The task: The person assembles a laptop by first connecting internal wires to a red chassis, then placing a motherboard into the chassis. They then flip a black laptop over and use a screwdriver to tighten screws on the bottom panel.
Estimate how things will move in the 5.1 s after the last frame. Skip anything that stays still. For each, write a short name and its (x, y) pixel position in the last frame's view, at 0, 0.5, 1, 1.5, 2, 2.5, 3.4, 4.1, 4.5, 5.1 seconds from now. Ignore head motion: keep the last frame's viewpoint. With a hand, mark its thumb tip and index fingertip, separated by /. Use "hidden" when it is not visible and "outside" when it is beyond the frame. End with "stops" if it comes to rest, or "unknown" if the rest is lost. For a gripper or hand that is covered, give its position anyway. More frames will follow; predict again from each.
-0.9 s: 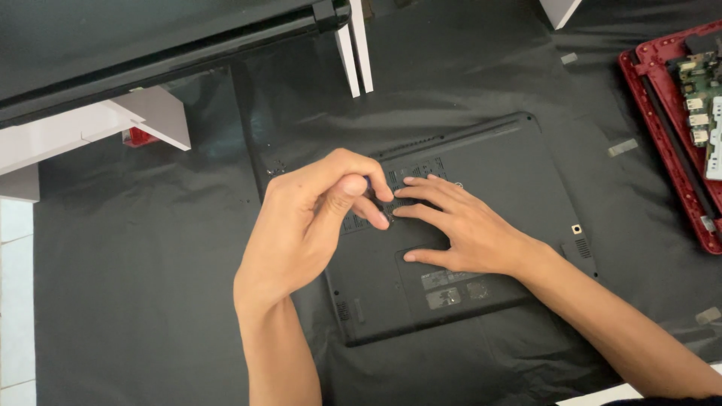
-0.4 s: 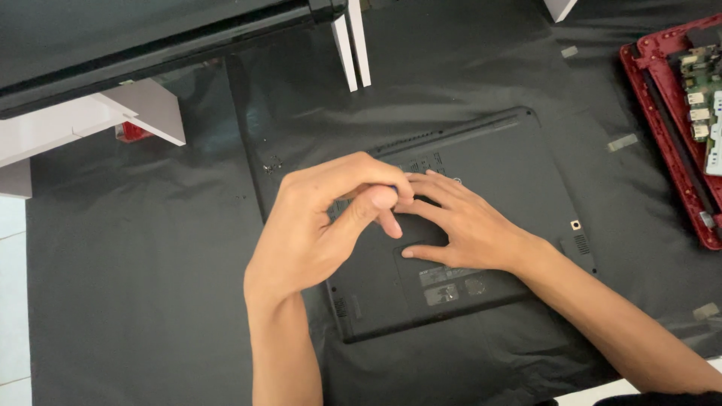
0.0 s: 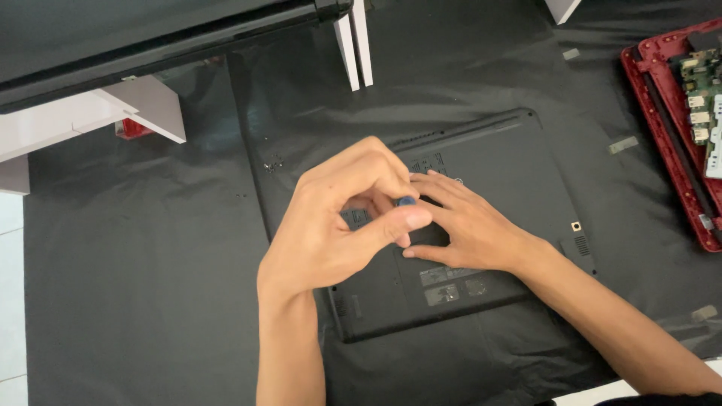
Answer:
blue and black screwdriver: (405, 203) (399, 205) (394, 206) (392, 202) (394, 207) (394, 205) (382, 219) (386, 214) (375, 215) (382, 212)
left hand: (421, 216)/(415, 204) (410, 216)/(411, 213) (391, 205)/(396, 200) (388, 203)/(403, 197) (393, 211)/(395, 196) (389, 210)/(401, 197) (388, 228)/(388, 211) (382, 220)/(393, 199) (388, 224)/(385, 205) (381, 220)/(391, 202)

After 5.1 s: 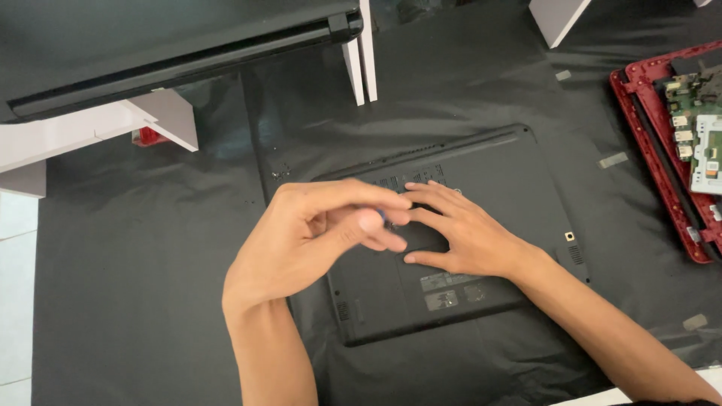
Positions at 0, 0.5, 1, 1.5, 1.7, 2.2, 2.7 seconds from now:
blue and black screwdriver: (382, 215) (371, 213) (364, 211) (262, 216) (250, 227) (122, 227) (67, 239)
tiny metal screw: hidden hidden hidden (323, 227) (308, 242) (196, 224) hidden
left hand: (381, 222)/(390, 206) (385, 229)/(388, 212) (367, 215)/(373, 205) (240, 211)/(251, 199) (224, 221)/(238, 210) (83, 221)/(103, 207) outside/(28, 222)
right hand: (409, 263)/(398, 214) (410, 262)/(398, 214) (411, 245)/(404, 226) (399, 245)/(395, 226) (368, 248)/(355, 222) (275, 220)/(273, 214) (254, 212)/(245, 204)

